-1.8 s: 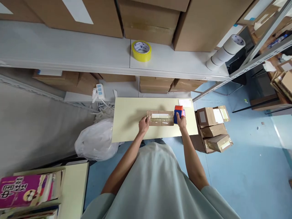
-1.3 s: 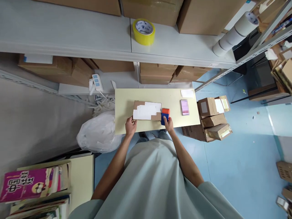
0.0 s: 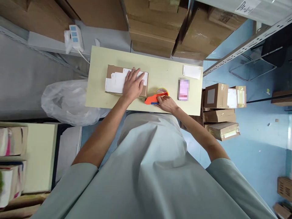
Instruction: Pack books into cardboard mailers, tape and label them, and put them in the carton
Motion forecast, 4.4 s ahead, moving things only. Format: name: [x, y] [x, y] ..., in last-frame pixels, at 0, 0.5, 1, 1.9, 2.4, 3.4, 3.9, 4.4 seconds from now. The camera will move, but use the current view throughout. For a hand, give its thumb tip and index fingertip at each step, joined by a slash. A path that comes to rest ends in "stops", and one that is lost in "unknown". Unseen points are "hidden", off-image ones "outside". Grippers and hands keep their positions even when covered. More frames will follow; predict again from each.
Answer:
small cardboard mailer: [126, 82] [128, 83] [127, 85] [123, 87] [130, 87] [131, 88] [131, 89] [132, 83]
orange and blue tape dispenser: [156, 98] [156, 101] [147, 111] [152, 92] [140, 107] [166, 94] [158, 88] [151, 103]
left hand: [145, 81]/[146, 73] [144, 82]/[148, 75] [143, 88]/[149, 86] [125, 65]/[117, 63] [145, 86]/[149, 82] [147, 89]/[151, 86] [143, 80]/[142, 70] [149, 88]/[155, 84]
right hand: [155, 104]/[157, 97] [153, 106]/[156, 99] [145, 113]/[147, 108] [161, 90]/[157, 87] [142, 106]/[140, 107] [170, 93]/[170, 90] [165, 87]/[163, 84] [157, 102]/[154, 100]

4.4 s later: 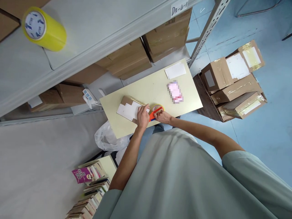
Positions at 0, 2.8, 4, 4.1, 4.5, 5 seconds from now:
small cardboard mailer: [133, 111] [124, 116] [132, 112] [132, 112] [133, 114] [134, 114]
orange and blue tape dispenser: [156, 113] [138, 93] [92, 10] stops
left hand: [145, 111]/[148, 104] [135, 109]/[133, 101] [120, 96]/[119, 94] [122, 95]/[122, 95] [118, 104]/[119, 103] [119, 117]/[123, 119]
right hand: [158, 116]/[155, 114] [132, 94]/[138, 90] [139, 101]/[146, 102] [144, 106]/[146, 109] [151, 111]/[152, 108] [147, 111]/[149, 113]

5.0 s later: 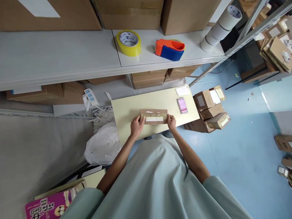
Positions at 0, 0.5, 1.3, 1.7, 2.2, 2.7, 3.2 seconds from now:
small cardboard mailer: [154, 117] [154, 117] [157, 116] [157, 115] [157, 114] [163, 115] [161, 109]
left hand: [143, 117]/[143, 120] [144, 115]/[142, 117] [148, 126]/[147, 120] [143, 121]/[142, 115] [149, 115]/[148, 120] [157, 119]/[154, 121] [157, 106]/[148, 102]
right hand: [168, 114]/[165, 117] [163, 115]/[165, 120] [168, 123]/[166, 118] [174, 119]/[170, 114] [171, 119]/[167, 115] [174, 115]/[174, 115] [178, 105]/[175, 104]

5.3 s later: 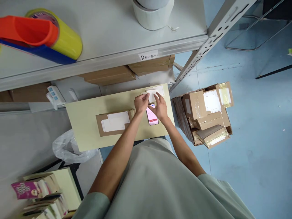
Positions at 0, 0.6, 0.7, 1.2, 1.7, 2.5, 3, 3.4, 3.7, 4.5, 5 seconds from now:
white shipping label: [155, 94] [164, 94] [165, 95] [173, 102] [155, 115] [133, 130] [126, 135] [117, 140] [103, 145] [23, 197] [24, 195]
left hand: [150, 93]/[149, 99] [156, 103]/[160, 94] [155, 103]/[160, 94] [158, 102]/[161, 95] [137, 121]/[143, 124] [121, 154]/[122, 153] [115, 160]/[117, 161] [103, 166]/[108, 166] [86, 172]/[91, 171] [13, 202]/[25, 198] [16, 202]/[25, 199]
right hand: [149, 102]/[153, 94] [174, 92]/[172, 95] [174, 93]/[172, 95] [181, 101]/[179, 104] [168, 114]/[168, 117] [146, 122]/[151, 123] [138, 127]/[144, 126] [129, 131]/[136, 130] [114, 138]/[124, 135] [4, 208]/[21, 198] [10, 203]/[25, 198]

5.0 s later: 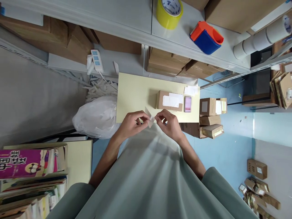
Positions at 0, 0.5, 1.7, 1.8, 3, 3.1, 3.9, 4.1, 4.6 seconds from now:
white shipping label: [151, 119] [149, 118] [177, 104] [178, 104] [180, 104] [180, 104] [175, 102] [171, 101] [171, 101]
left hand: [149, 121]/[149, 123] [147, 117]/[144, 119] [166, 99]/[160, 94] [175, 102]/[167, 98] [178, 104]/[172, 103] [178, 105]/[171, 105] [170, 101]/[165, 102] [165, 99]/[164, 100] [164, 99]/[163, 101]
right hand: [156, 117]/[156, 120] [153, 117]/[155, 121] [180, 106]/[177, 110] [181, 107]/[178, 110] [188, 104]/[186, 107] [188, 105]/[186, 109] [183, 103]/[182, 107] [179, 101]/[178, 104] [178, 101]/[177, 104]

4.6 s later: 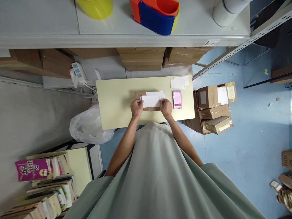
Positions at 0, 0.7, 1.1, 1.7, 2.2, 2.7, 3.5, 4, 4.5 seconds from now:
small cardboard mailer: [150, 101] [150, 101] [150, 101] [150, 101] [150, 101] [150, 101] [151, 100] [150, 101] [153, 115]
white shipping label: [151, 101] [151, 101] [151, 101] [150, 101] [149, 101] [149, 101] [150, 101] [150, 101] [153, 112]
left hand: [143, 100]/[143, 102] [142, 101]/[143, 102] [142, 101]/[143, 102] [142, 101]/[143, 102] [142, 105]/[140, 104] [144, 105]/[139, 104] [146, 105]/[139, 104] [143, 106]/[135, 105] unknown
right hand: [160, 100]/[160, 103] [157, 95]/[158, 97] [149, 102]/[150, 103] [145, 102]/[148, 104] [142, 97]/[147, 102] [139, 96]/[141, 102] [157, 102]/[158, 107] [158, 102]/[163, 102] [165, 122]/[167, 116]

